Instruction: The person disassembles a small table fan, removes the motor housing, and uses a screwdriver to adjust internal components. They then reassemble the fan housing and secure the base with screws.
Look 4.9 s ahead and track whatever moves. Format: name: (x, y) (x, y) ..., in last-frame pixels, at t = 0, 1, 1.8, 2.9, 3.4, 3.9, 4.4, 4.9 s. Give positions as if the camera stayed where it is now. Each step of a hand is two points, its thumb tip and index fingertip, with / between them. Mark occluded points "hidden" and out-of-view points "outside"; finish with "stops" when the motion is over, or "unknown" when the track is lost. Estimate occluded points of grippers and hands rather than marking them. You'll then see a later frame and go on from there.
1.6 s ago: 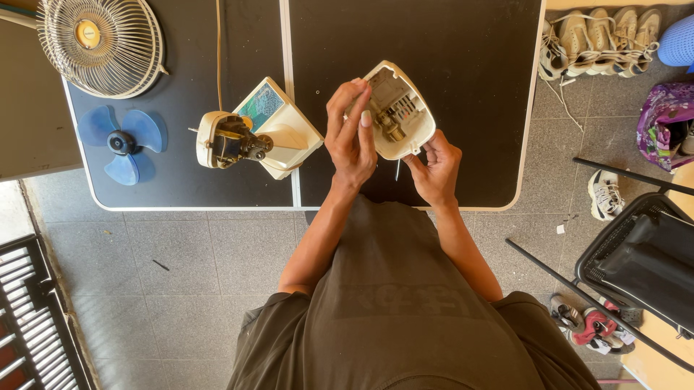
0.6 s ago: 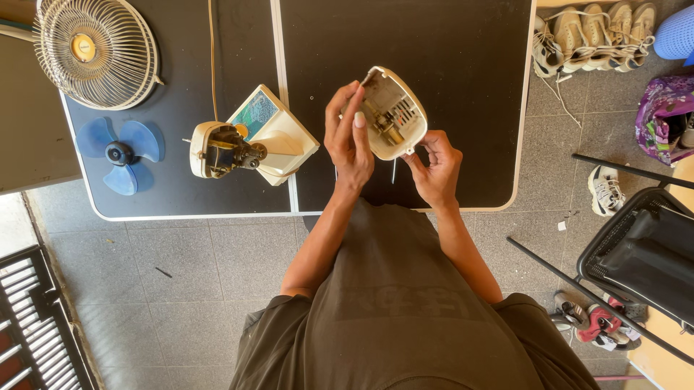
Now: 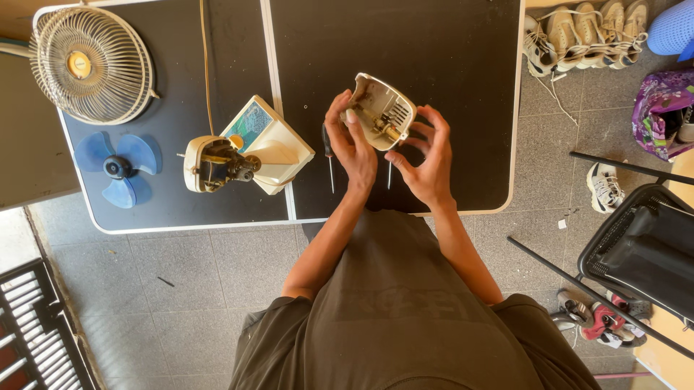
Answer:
cream plastic vented motor cover: (382, 112) (495, 52) (456, 64) (148, 41) (180, 49) stops
cream table fan body with motor and base: (249, 152) (249, 152) (249, 152) (249, 152) (249, 152) (249, 152) (246, 162) (267, 157)
left hand: (353, 114)/(349, 97) (427, 126)/(424, 102) (381, 145)/(384, 130) (162, 72)/(108, 32) (191, 71)/(152, 40) (170, 95)/(151, 66) (230, 210)/(220, 148) (259, 195)/(238, 144)
right hand: (386, 154)/(426, 111) (477, 43)/(536, 9) (432, 78)/(487, 13) (160, 54)/(145, 0) (192, 67)/(174, 14) (187, 66)/(187, 29) (231, 209)/(230, 146) (258, 202)/(247, 142)

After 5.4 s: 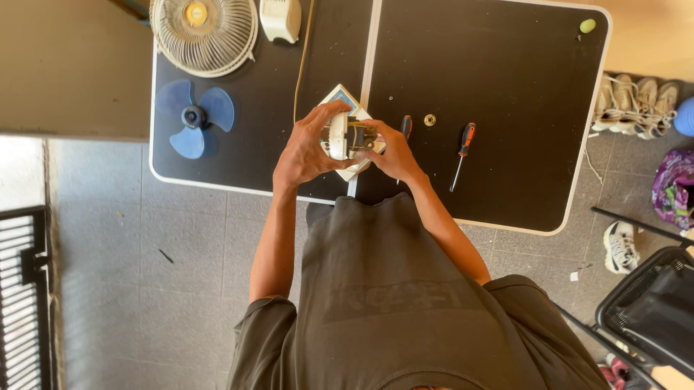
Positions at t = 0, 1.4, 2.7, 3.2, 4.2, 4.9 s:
left hand: (359, 162)/(349, 106) (323, 91)/(310, 48) (323, 83)/(336, 72) (325, 84)/(336, 72) (323, 86)/(342, 86) (329, 92)/(332, 89)
right hand: (359, 154)/(363, 122) (340, 154)/(348, 137) (359, 109)/(361, 97) (358, 108)/(364, 106) (352, 109)/(359, 106) (372, 100)/(362, 95)

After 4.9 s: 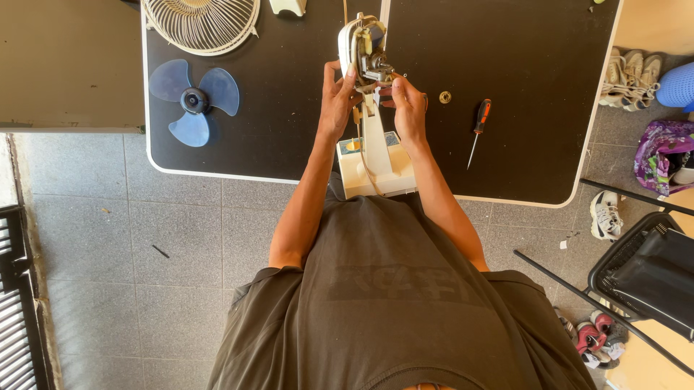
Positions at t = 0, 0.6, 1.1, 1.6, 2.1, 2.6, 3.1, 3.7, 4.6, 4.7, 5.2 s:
cream table fan body with motor and base: (371, 117) (368, 118) (369, 117) (370, 115) (371, 116) (369, 115) (369, 114) (376, 100) (386, 126) (385, 123) (380, 124)
left hand: (350, 69)/(349, 65) (353, 72)/(348, 68) (350, 72)/(351, 65) (335, 66)/(355, 60) (338, 65)/(362, 62) (342, 67)/(361, 67) (339, 65)/(355, 62) (327, 53)/(346, 46) (364, 58)/(379, 46) (363, 56)/(376, 42) (365, 65)/(373, 40)
right hand: (396, 77)/(382, 72) (389, 63)/(390, 63) (387, 66)/(391, 69) (371, 86)/(371, 71) (372, 108)/(383, 85) (365, 114)/(369, 113) (354, 130)/(372, 104) (376, 123)/(368, 92) (406, 136)/(374, 122) (404, 137)/(374, 122) (400, 137)/(373, 113)

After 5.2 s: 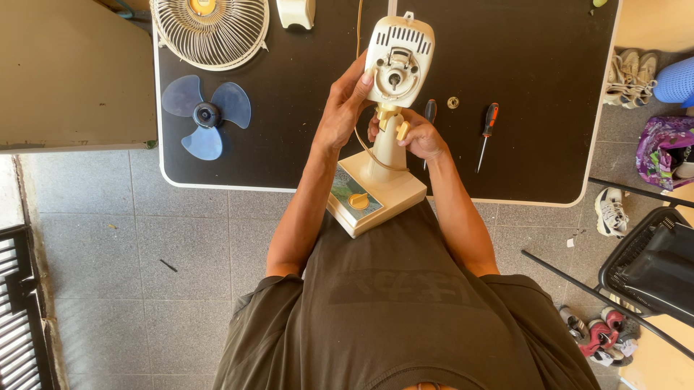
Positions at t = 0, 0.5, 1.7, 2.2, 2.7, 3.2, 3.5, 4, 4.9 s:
cream table fan body with motor and base: (387, 132) (386, 131) (376, 122) (370, 134) (362, 130) (360, 132) (351, 132) (349, 135) (368, 144)
small brass-colored ring nut: (452, 103) (452, 103) (452, 103) (452, 103) (452, 103) (452, 103) (452, 103) (452, 103) (500, 76)
left hand: (371, 76)/(377, 50) (374, 74)/(377, 46) (365, 76)/(364, 54) (332, 32)/(370, 43) (342, 34)/(363, 41) (337, 39)/(359, 42) (321, 41)/(344, 44) (319, 43)/(343, 46) (327, 50)/(357, 52)
right hand: (408, 144)/(380, 121) (402, 142)/(377, 102) (367, 124)/(367, 102) (359, 136)/(357, 112) (431, 118)/(441, 112) (400, 112)/(423, 111) (439, 101)/(450, 102) (433, 106)/(452, 81) (487, 82)/(501, 76)

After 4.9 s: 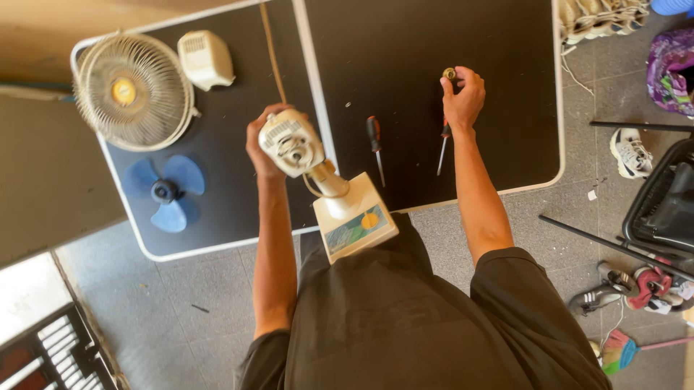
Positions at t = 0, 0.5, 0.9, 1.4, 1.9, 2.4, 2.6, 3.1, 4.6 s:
cream table fan body with motor and base: (327, 190) (341, 188) (338, 191) (339, 192) (331, 198) (283, 208) (270, 211) (273, 201) (271, 198)
black and orange screwdriver: (376, 146) (376, 146) (376, 146) (376, 146) (376, 146) (348, 169) (337, 172) (266, 254) (217, 244)
small brass-colored ring nut: (449, 74) (486, 47) (494, 32) (499, 34) (499, 34) hidden hidden hidden hidden
left hand: (258, 118)/(289, 108) (268, 127)/(295, 118) (263, 136)/(290, 126) (267, 130)/(296, 122) (270, 130)/(298, 123) (233, 137)/(258, 130) (215, 139)/(242, 132) (210, 135)/(235, 126) (212, 132)/(236, 122)
right hand: (442, 77)/(454, 68) (478, 51)/(491, 41) (487, 35)/(501, 25) (468, 60)/(479, 54) (419, 137)/(452, 119) (336, 155)/(348, 144) (338, 151)/(344, 144) (296, 243)/(312, 246) (251, 224)/(253, 229)

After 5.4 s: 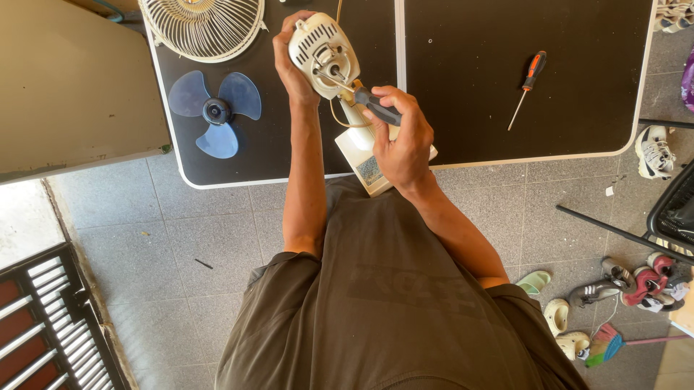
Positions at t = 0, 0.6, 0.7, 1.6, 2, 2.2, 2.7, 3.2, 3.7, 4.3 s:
cream table fan body with motor and base: (352, 106) (354, 103) (361, 104) (361, 96) (346, 98) (339, 98) (338, 96) (335, 97) (340, 96) (344, 94)
black and orange screwdriver: (367, 100) (374, 106) (383, 111) (382, 110) (360, 92) (350, 103) (343, 102) (337, 105) (346, 104) (356, 100)
left hand: (285, 32)/(309, 17) (287, 50)/(307, 31) (298, 54)/(317, 35) (299, 55)/(317, 34) (285, 78)/(299, 54) stops
right hand: (369, 108)/(388, 100) (382, 102)/(389, 99) (387, 113)/(397, 107) (374, 115)/(384, 98) (345, 90)/(361, 76) (344, 114)/(342, 99) (355, 110)/(342, 93) (354, 115)/(337, 99) (362, 106)/(346, 96) (346, 118)/(344, 73)

